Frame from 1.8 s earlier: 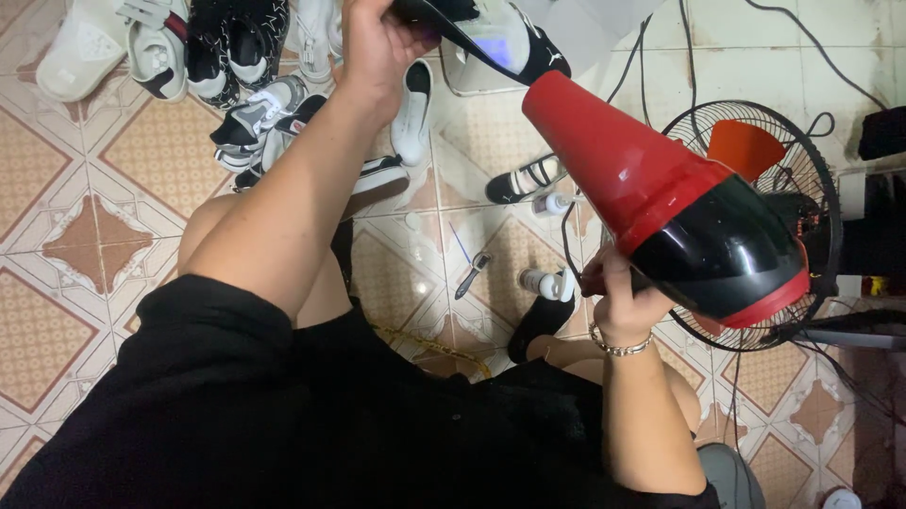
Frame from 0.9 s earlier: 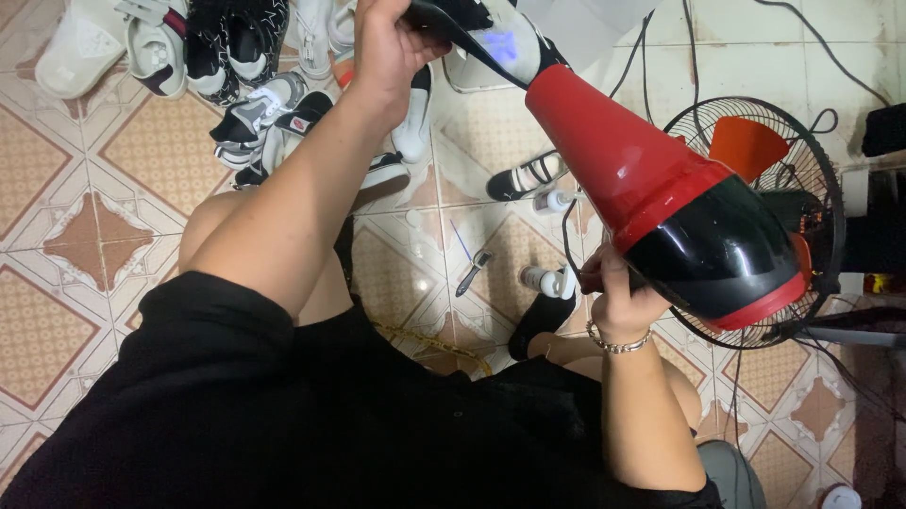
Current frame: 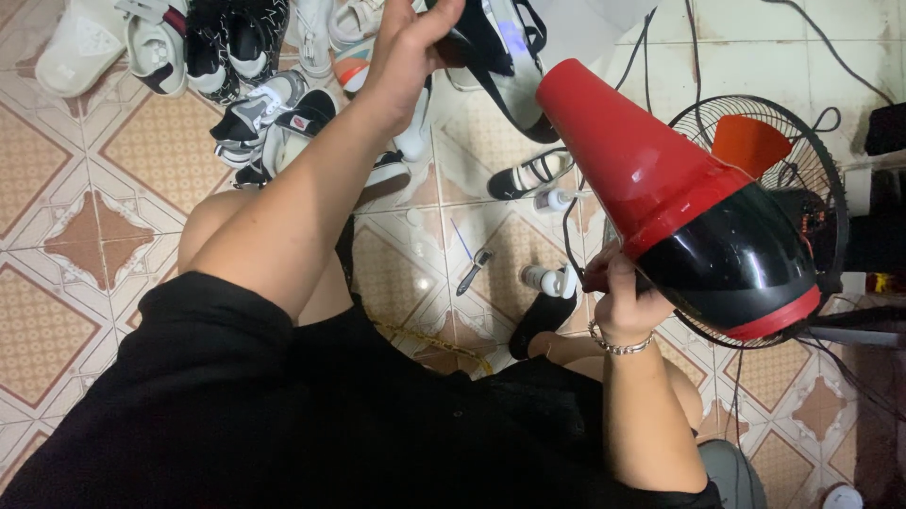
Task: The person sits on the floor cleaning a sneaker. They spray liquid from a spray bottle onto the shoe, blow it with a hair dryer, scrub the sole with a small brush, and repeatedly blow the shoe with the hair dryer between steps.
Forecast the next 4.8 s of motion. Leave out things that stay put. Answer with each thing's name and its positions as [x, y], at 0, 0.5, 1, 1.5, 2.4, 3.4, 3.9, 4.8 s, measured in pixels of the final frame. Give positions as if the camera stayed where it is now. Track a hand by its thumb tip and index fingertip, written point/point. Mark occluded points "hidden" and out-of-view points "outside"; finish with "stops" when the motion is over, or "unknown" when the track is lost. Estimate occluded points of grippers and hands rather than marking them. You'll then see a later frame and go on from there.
red and black hair dryer: [682, 209] [690, 217] [765, 230] [777, 213] [789, 189] [695, 197] [710, 197] [690, 207]
black and white strapped sneaker: [504, 62] [511, 79] [470, 120] [472, 122] [474, 156] stops
black and white strapped sneaker: [529, 175] [529, 175] [529, 175] [529, 175] [521, 140] [538, 59] [546, 54] [559, 67]
left hand: [451, 2]/outside [466, 23]/[462, 8] [461, 114]/[432, 104] [454, 164]/[426, 135] [481, 193]/[490, 160] [501, 119]/[473, 97] [515, 121]/[475, 97] [520, 137]/[474, 103]
right hand: [618, 253]/[623, 245] [624, 257]/[634, 247] [686, 286]/[689, 279] [756, 291]/[693, 302] [754, 254]/[708, 273] [639, 249]/[647, 238] [649, 245]/[657, 227] [632, 255]/[635, 237]

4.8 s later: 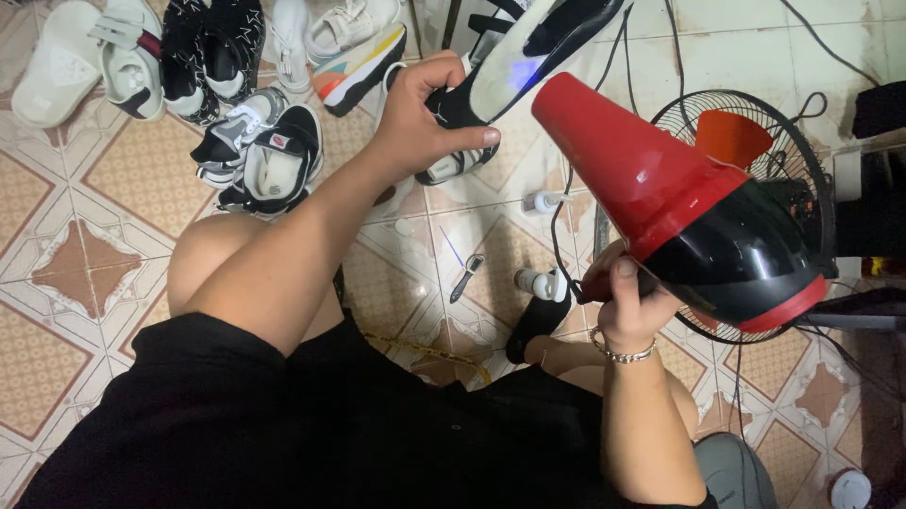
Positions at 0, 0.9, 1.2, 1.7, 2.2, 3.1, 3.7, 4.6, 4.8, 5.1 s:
red and black hair dryer: [682, 205] [692, 205] [682, 207] [698, 202] [680, 206] [693, 196] [696, 187] [673, 179] [661, 177] [648, 174]
black and white strapped sneaker: [524, 59] [520, 60] [518, 60] [519, 60] [519, 61] [512, 63] [509, 61] [466, 61] [457, 58] [454, 61]
left hand: [496, 139]/[445, 105] [494, 136]/[442, 105] [494, 136]/[444, 101] [495, 135]/[447, 100] [494, 139]/[449, 102] [494, 136]/[445, 99] [496, 129]/[458, 99] [436, 114]/[417, 61] [427, 110]/[413, 50] [427, 112]/[414, 55]
right hand: [623, 260]/[626, 239] [634, 258]/[637, 239] [625, 260]/[630, 238] [633, 255]/[638, 235] [625, 261]/[626, 247] [639, 252]/[640, 233] [640, 245]/[638, 229] [624, 238]/[611, 240] [614, 235]/[611, 227] [603, 234]/[613, 217]

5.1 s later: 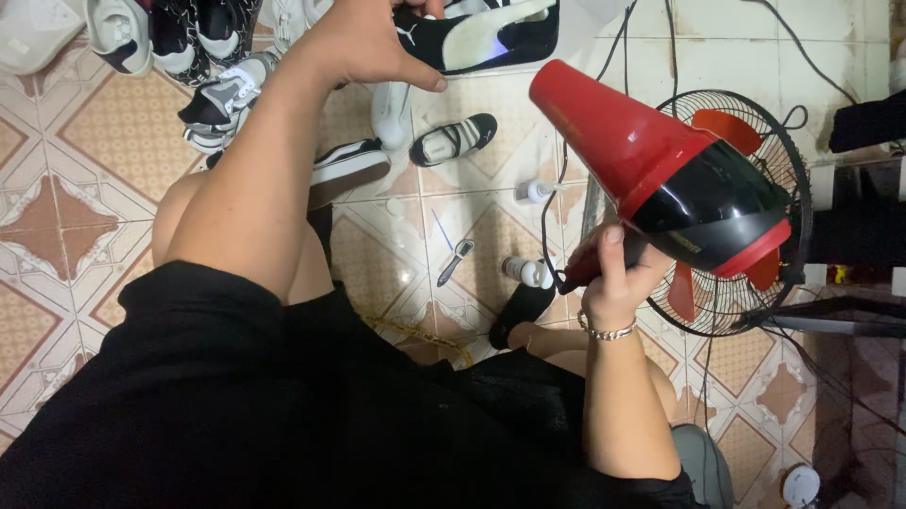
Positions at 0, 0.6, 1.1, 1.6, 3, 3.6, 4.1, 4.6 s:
red and black hair dryer: [662, 173] [661, 174] [678, 171] [649, 180] [614, 161] [401, 130] [381, 226] [379, 224]
black and white strapped sneaker: [481, 34] [486, 41] [493, 45] [498, 48] hidden hidden outside outside
left hand: [440, 87]/[433, 24] [440, 93]/[436, 30] [443, 100]/[443, 40] [447, 103]/[446, 41] unknown
right hand: [612, 228]/[621, 213] [605, 230]/[609, 220] [618, 228]/[630, 210] [597, 238]/[600, 226] [576, 208]/[585, 211] [437, 197]/[455, 191] [420, 263]/[416, 245] [422, 197]/[429, 189]

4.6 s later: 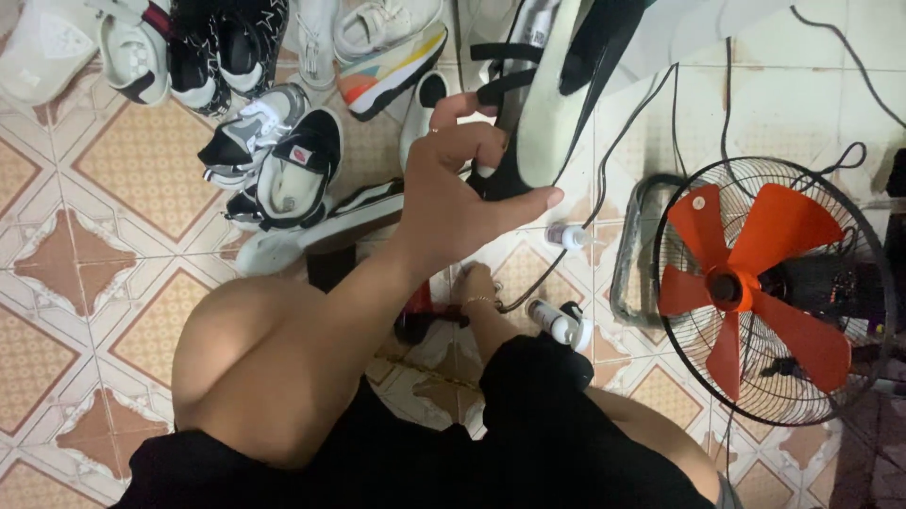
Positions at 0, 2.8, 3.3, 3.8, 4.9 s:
black and white strapped sneaker: [555, 88] [623, 136] [620, 138] [643, 135] [644, 239]
left hand: [545, 197]/[504, 187] [598, 240]/[541, 222] [596, 241]/[539, 224] [606, 240]/[545, 223] [601, 295]/[560, 263]

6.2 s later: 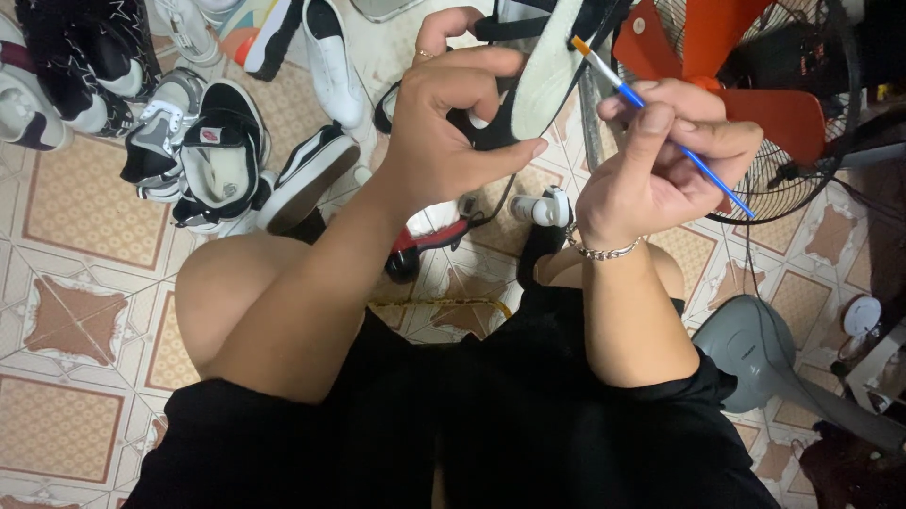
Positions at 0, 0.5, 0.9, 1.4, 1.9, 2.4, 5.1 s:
black and white strapped sneaker: [545, 68] [545, 71] [544, 72] [537, 69] [537, 70] [540, 68] outside
left hand: [530, 150]/[473, 131] [529, 151]/[472, 131] [530, 150]/[471, 132] [527, 144]/[466, 126] [525, 147]/[472, 131] [526, 150]/[467, 134] [488, 50]/[416, 55]
right hand: [658, 107]/[684, 128] [655, 103]/[680, 127] [653, 107]/[679, 130] [667, 106]/[694, 127] [659, 101]/[687, 124] [651, 100]/[685, 125] outside

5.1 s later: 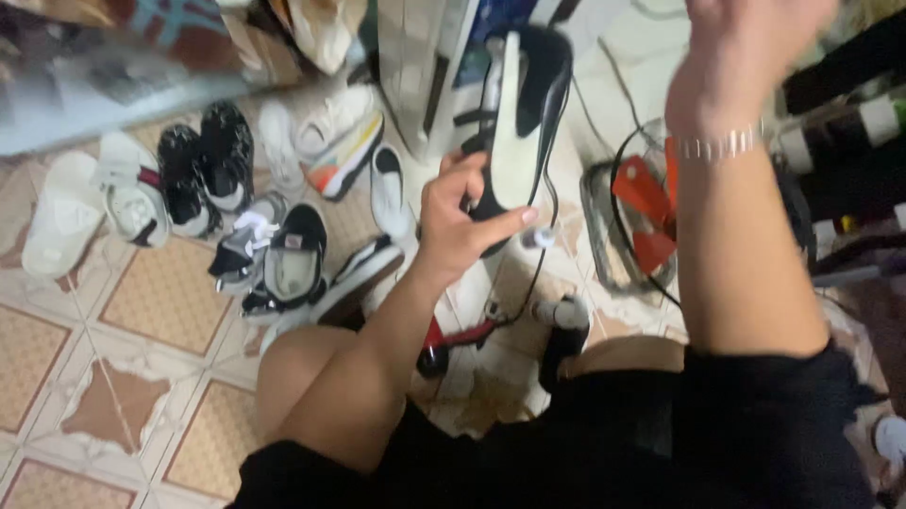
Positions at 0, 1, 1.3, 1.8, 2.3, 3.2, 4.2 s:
black and white strapped sneaker: [520, 130] [545, 200] [546, 200] [547, 202] stops
left hand: [527, 212]/[474, 214] [541, 261]/[492, 239] [542, 260]/[495, 243] stops
right hand: outside [642, 220]/[664, 236] [644, 214]/[663, 230] [650, 216]/[667, 234] [642, 224]/[664, 240] stops

